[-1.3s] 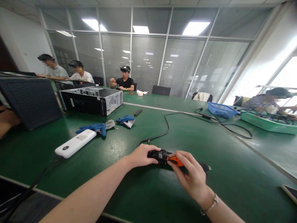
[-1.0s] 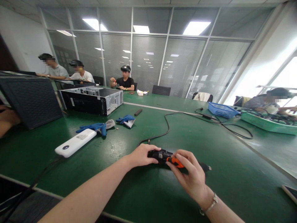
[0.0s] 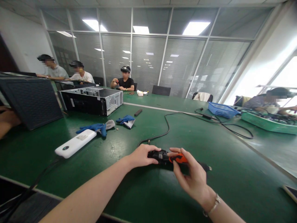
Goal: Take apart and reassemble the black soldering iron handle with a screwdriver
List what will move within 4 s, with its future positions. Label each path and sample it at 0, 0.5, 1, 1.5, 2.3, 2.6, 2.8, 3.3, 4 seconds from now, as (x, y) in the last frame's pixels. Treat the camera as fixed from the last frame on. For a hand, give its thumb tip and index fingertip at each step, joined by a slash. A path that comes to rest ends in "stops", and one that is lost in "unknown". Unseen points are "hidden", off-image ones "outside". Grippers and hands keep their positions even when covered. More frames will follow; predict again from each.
orange and black screwdriver: (175, 159) (174, 156) (174, 159) (185, 153) (179, 147) (177, 146) (181, 149) (178, 148) (179, 148)
black handle housing half shell: (166, 157) (166, 157) (166, 157) (171, 159) (173, 162) stops
left hand: (158, 164)/(162, 150) (159, 164)/(165, 149) (159, 164)/(166, 153) (159, 164)/(166, 154) (162, 170)/(168, 155) stops
right hand: (176, 163)/(180, 150) (175, 162)/(179, 146) (174, 163)/(178, 150) (184, 157)/(196, 145) (179, 151)/(186, 136) (178, 153)/(184, 137) (178, 154)/(188, 140) (177, 153)/(184, 138) (176, 154)/(183, 141)

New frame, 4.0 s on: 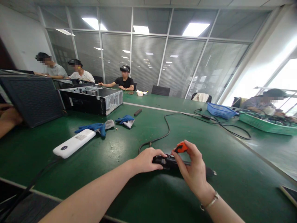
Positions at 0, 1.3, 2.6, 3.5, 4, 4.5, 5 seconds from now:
orange and black screwdriver: (179, 149) (178, 150) (186, 154) (158, 149) (158, 152) (155, 153) (156, 154)
black handle housing half shell: (173, 164) (172, 163) (172, 162) (165, 160) (166, 161) (165, 161) (163, 161)
left hand: (163, 170)/(167, 157) (163, 170)/(167, 157) (156, 168)/(161, 157) (156, 166)/(155, 160) (156, 166)/(157, 158) (157, 166)/(159, 158) (156, 165)/(159, 158)
right hand: (176, 155)/(183, 141) (177, 156)/(182, 142) (181, 159)/(197, 149) (157, 155)/(155, 142) (159, 156)/(157, 145) (159, 159)/(154, 149) (158, 159)/(155, 148)

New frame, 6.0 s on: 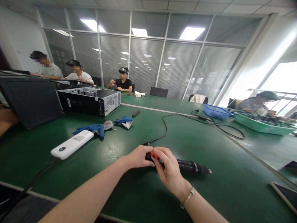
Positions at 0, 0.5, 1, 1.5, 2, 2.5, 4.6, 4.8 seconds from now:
orange and black screwdriver: (155, 154) (154, 155) (160, 154) (157, 182) (163, 189) (166, 191) stops
black corded soldering iron body: (180, 165) (179, 165) (180, 166) (175, 164) (179, 163) (182, 164) hidden (256, 168)
black handle housing half shell: hidden hidden (168, 163) (170, 162) (171, 162) (172, 162) hidden (221, 151)
left hand: (154, 165)/(156, 159) (154, 165)/(157, 159) (155, 167)/(157, 158) (154, 168)/(158, 157) (155, 168)/(159, 156) (154, 166)/(159, 155) (152, 158)/(155, 158) (152, 158)/(155, 158)
right hand: (157, 159)/(152, 150) (155, 160)/(152, 148) (161, 162)/(167, 151) (160, 188)/(148, 179) (168, 191)/(159, 174) (187, 170)/(181, 158) unknown

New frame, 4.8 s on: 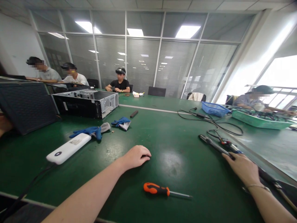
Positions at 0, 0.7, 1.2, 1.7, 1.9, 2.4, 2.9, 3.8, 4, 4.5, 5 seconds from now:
black corded soldering iron body: (257, 169) (257, 169) (237, 160) (227, 155) (197, 148) (173, 153) (171, 156) (171, 154) stops
black handle housing half shell: (220, 149) (165, 159) (165, 166) (166, 166) (166, 167) (166, 168) (166, 153) (166, 150) stops
left hand: (150, 159)/(153, 158) (151, 165)/(155, 149) (152, 171)/(154, 161) (153, 172)/(156, 161) (153, 172)/(155, 161) (152, 173)/(156, 161) (153, 156)/(156, 148) (148, 151)/(156, 146) (146, 151)/(156, 146) (146, 153)/(154, 146) (148, 151)/(154, 143)
right hand: (224, 154)/(229, 154) (177, 165)/(172, 157) unknown

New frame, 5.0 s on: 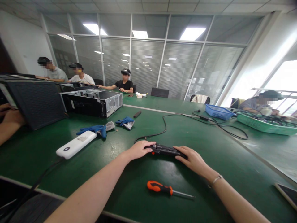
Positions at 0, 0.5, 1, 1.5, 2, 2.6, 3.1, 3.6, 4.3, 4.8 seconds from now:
orange and black screwdriver: (167, 190) (167, 190) (162, 184) (175, 156) (172, 158) (170, 160) (171, 159) (170, 161) (171, 160) (173, 159)
black corded soldering iron body: (175, 153) (175, 156) (174, 157) (178, 161) stops
black handle housing half shell: (168, 150) (168, 154) (168, 156) (165, 157) (164, 157) (162, 158) (163, 157) stops
left hand: (152, 150)/(157, 143) (152, 159)/(157, 149) (154, 163)/(159, 152) (158, 164)/(162, 154) (158, 164)/(163, 154) (158, 164)/(162, 154) (158, 163)/(163, 153) (158, 163)/(163, 154) (159, 163)/(164, 154) (159, 163)/(165, 154)
right hand: (177, 156)/(173, 147) (177, 160)/(175, 152) (162, 193)/(160, 187) (174, 162)/(180, 153) (172, 163)/(174, 154) (171, 165)/(171, 155) (172, 164)/(173, 156) (172, 164)/(173, 156) (171, 163)/(174, 155) (173, 161)/(174, 153)

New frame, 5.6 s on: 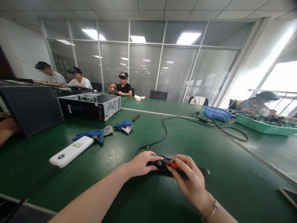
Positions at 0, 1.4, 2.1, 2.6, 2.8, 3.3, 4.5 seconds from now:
orange and black screwdriver: (173, 165) (176, 163) (183, 151) (179, 151) (176, 149) (175, 152) (175, 153)
black handle housing half shell: (164, 164) (165, 163) (172, 166) stops
right hand: (174, 168)/(175, 159) (177, 169)/(184, 157) (183, 155)/(193, 140) (177, 155)/(184, 141) (177, 156)/(182, 140) (175, 157)/(182, 143) (177, 159)/(180, 146)

